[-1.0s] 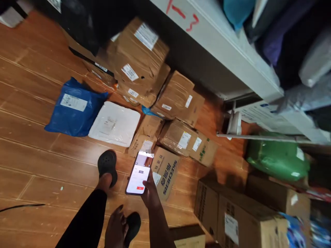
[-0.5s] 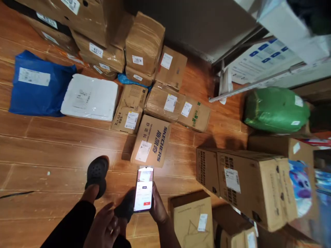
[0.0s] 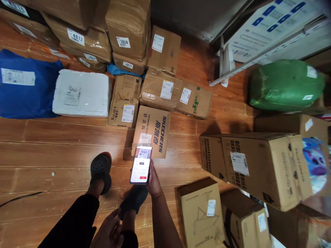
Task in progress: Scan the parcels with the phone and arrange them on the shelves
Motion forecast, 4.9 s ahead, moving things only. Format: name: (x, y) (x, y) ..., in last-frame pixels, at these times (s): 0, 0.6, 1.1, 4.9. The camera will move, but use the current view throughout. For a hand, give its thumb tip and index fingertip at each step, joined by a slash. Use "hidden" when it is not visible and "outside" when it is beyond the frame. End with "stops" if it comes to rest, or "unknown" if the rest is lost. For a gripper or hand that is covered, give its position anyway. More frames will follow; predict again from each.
left hand: (122, 220)/(119, 211) (108, 178)/(111, 178) (108, 172)/(109, 171) unknown
right hand: (153, 161)/(142, 158) (154, 161)/(144, 156) (139, 180)/(145, 159) unknown

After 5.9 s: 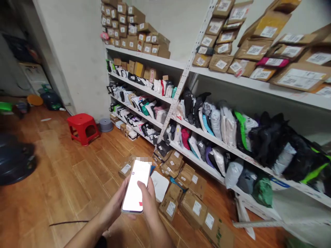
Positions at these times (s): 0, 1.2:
smartphone: (137, 186) (104, 122)
right hand: (139, 183)/(140, 174) (102, 126)/(106, 119)

